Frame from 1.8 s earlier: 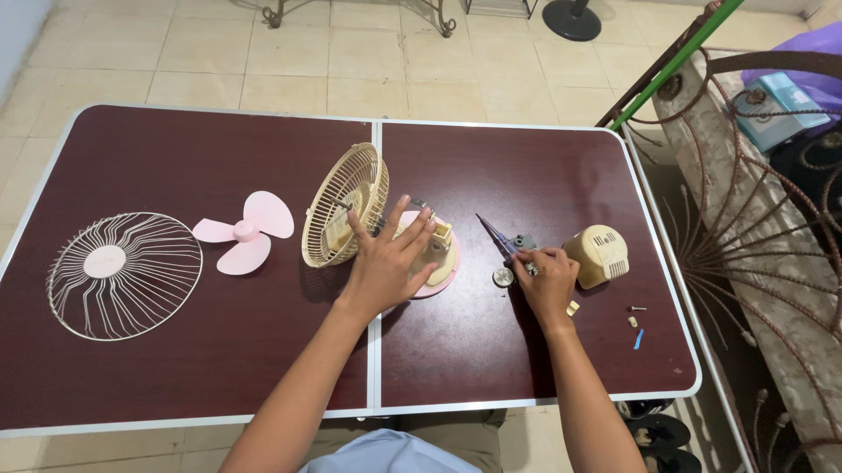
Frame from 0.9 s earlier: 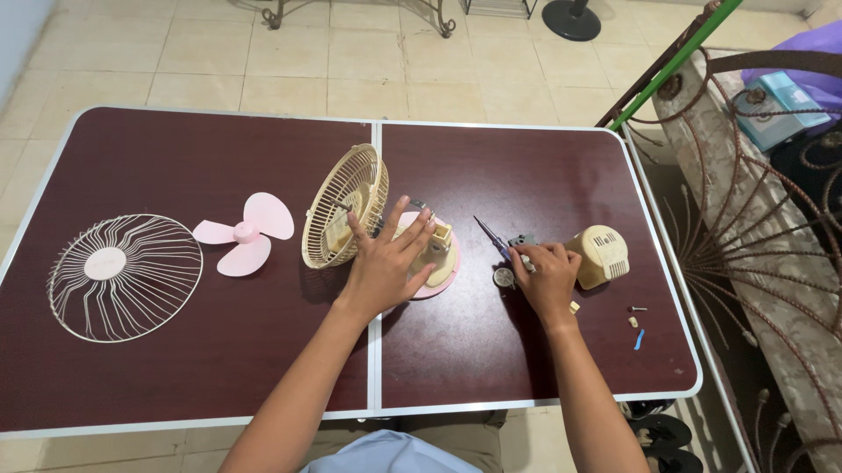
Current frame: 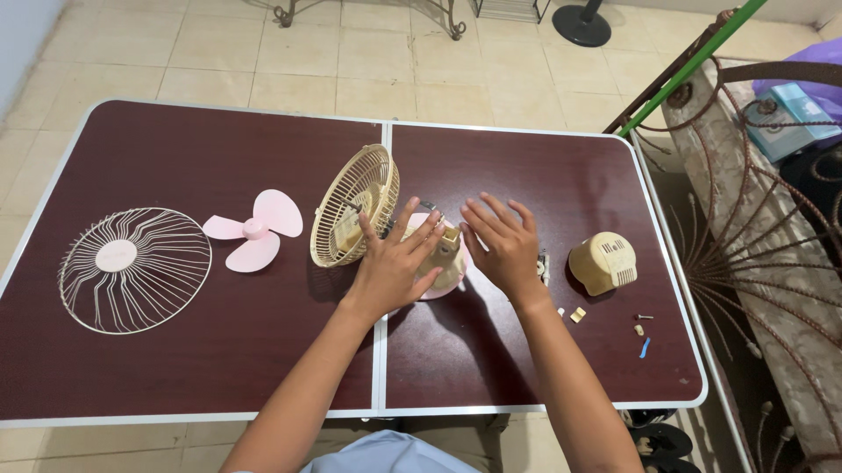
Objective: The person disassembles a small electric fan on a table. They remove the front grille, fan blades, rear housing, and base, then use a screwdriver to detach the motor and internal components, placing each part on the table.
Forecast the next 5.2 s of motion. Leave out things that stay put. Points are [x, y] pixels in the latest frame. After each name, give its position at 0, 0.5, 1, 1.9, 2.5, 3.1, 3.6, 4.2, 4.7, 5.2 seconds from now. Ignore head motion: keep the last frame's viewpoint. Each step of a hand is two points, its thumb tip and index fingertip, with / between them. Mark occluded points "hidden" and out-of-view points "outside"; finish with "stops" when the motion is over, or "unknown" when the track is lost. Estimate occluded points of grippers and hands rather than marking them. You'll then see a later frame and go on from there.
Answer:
left hand: [439, 272]/[442, 229] [437, 271]/[440, 230] [437, 259]/[427, 209] [436, 253]/[430, 202] [435, 254]/[431, 203] [433, 251]/[430, 200] [430, 251]/[430, 201] stops
right hand: [465, 225]/[463, 210] [443, 224]/[439, 209] [445, 221]/[442, 208] [458, 218]/[458, 205] [499, 244]/[499, 233] [528, 281]/[528, 268] [530, 289]/[532, 277] [511, 260]/[512, 248] [484, 233]/[485, 220] [449, 224]/[450, 207]

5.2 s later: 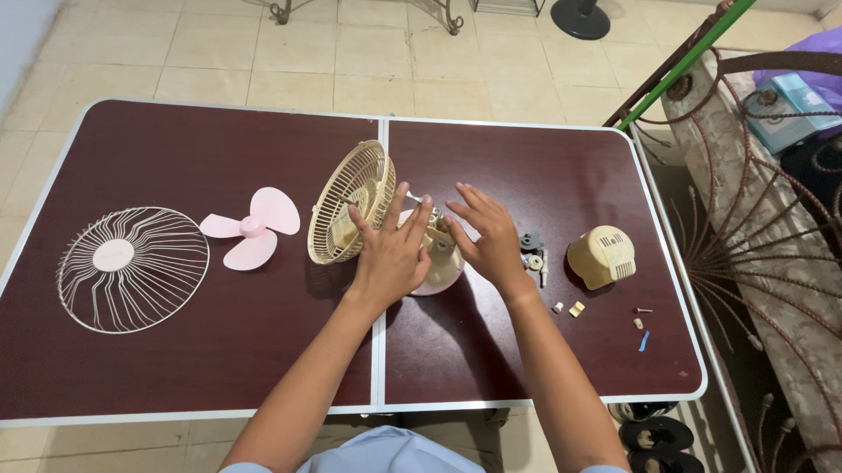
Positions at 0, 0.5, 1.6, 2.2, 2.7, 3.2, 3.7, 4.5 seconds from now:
small metal shaft with white gear: [414, 198] [432, 200] hidden [523, 270] [528, 273] stops
left hand: [424, 252]/[424, 200] [435, 253]/[441, 202] [483, 287]/[512, 244] [491, 305]/[513, 267] [492, 317]/[515, 282] [492, 322]/[514, 286] [477, 318]/[502, 289] [408, 285]/[407, 255]
right hand: [446, 221]/[448, 203] [450, 220]/[454, 206] [524, 251]/[533, 240] [538, 277]/[545, 271] [536, 284]/[542, 278] [536, 287]/[544, 277] [525, 280]/[530, 267] [446, 265]/[474, 225]

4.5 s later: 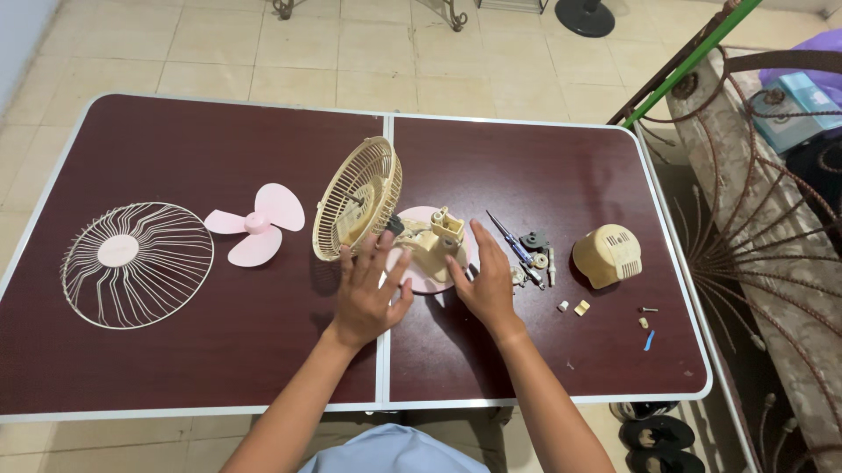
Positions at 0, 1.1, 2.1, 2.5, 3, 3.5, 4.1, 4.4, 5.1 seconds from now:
pink fan base with cream stand: [429, 250] [416, 242] [418, 253] [428, 252] [434, 260] [441, 261] [449, 258] [444, 252] [444, 252]
cream rear fan grille with motor: [357, 198] [352, 192] [356, 192] [359, 192] [364, 190] stops
left hand: [408, 279]/[407, 248] [368, 245]/[353, 209] [370, 239]/[362, 225] [376, 239]/[367, 223] [383, 233]/[378, 202] [387, 233]/[377, 198] [438, 283]/[442, 246] [458, 288]/[471, 256] [495, 313]/[513, 277]
right hand: [446, 259]/[474, 219] [437, 248]/[452, 210] [434, 239]/[445, 200] [436, 230]/[447, 215] [450, 225]/[464, 208] [462, 226]/[463, 221] [491, 215]/[470, 220] [499, 240]/[498, 226] [513, 281]/[519, 253]

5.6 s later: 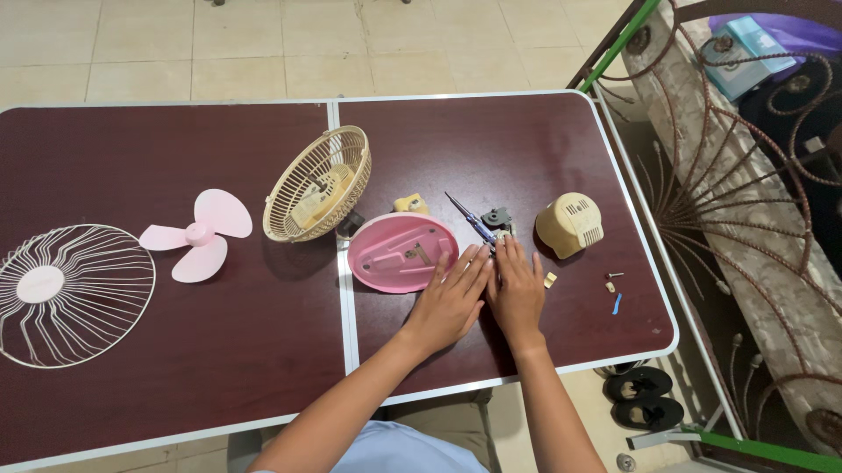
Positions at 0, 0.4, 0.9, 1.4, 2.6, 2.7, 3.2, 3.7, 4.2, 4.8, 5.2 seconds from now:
blue-handled screwdriver: [474, 221] [470, 217] [472, 215] [481, 208] [441, 249] [442, 244] [440, 218] [444, 202] [454, 221] [439, 275] [431, 271]
pink fan base with cream stand: [403, 251] [403, 251] [403, 251] [403, 251] [401, 256] [403, 253] [408, 235] [416, 222] [419, 216] stops
left hand: [481, 303]/[487, 261] [482, 297]/[489, 254] [475, 291]/[486, 248] [473, 275]/[482, 232] [364, 291]/[336, 249] [365, 290]/[338, 250] [383, 266]/[351, 223] [407, 275]/[382, 216] [412, 268]/[391, 205] [419, 267]/[401, 201] [420, 266]/[402, 199]
right hand: [492, 265]/[499, 240] [490, 244]/[489, 225] [486, 237]/[483, 224] [489, 230]/[495, 206] [433, 264]/[451, 236] [435, 260]/[452, 233] [436, 237]/[452, 200] [439, 220]/[460, 183] [463, 230]/[468, 208] [454, 279]/[448, 261] [450, 278]/[442, 260]

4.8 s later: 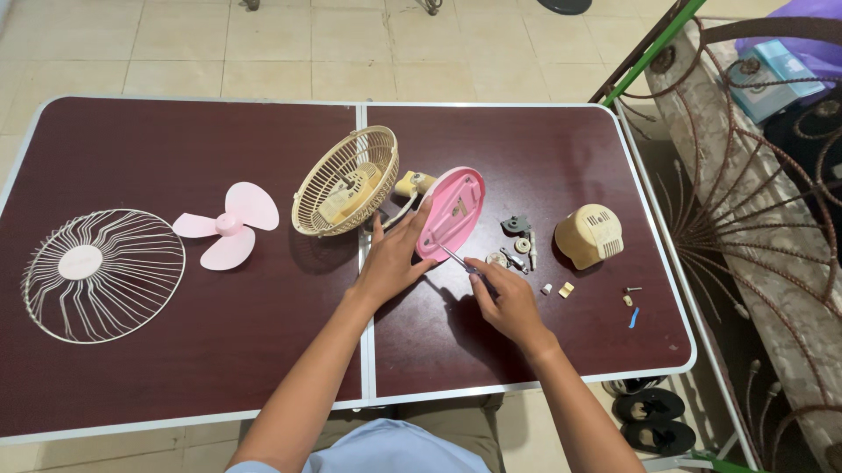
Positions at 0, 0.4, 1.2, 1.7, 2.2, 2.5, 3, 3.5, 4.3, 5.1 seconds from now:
left hand: [436, 265]/[424, 199] [438, 264]/[425, 198] [433, 262]/[420, 196] [426, 238]/[413, 196] [425, 230]/[419, 227] [426, 230]/[419, 218] [422, 236]/[414, 237] [426, 236]/[409, 243] [427, 238]/[414, 232] [428, 237]/[414, 234]
right hand: [472, 278]/[467, 260] [467, 276]/[461, 259] [467, 270]/[459, 261] [464, 271]/[457, 278] [455, 277]/[456, 266] [455, 272]/[460, 263] [452, 277]/[459, 275] [453, 276]/[465, 275] stops

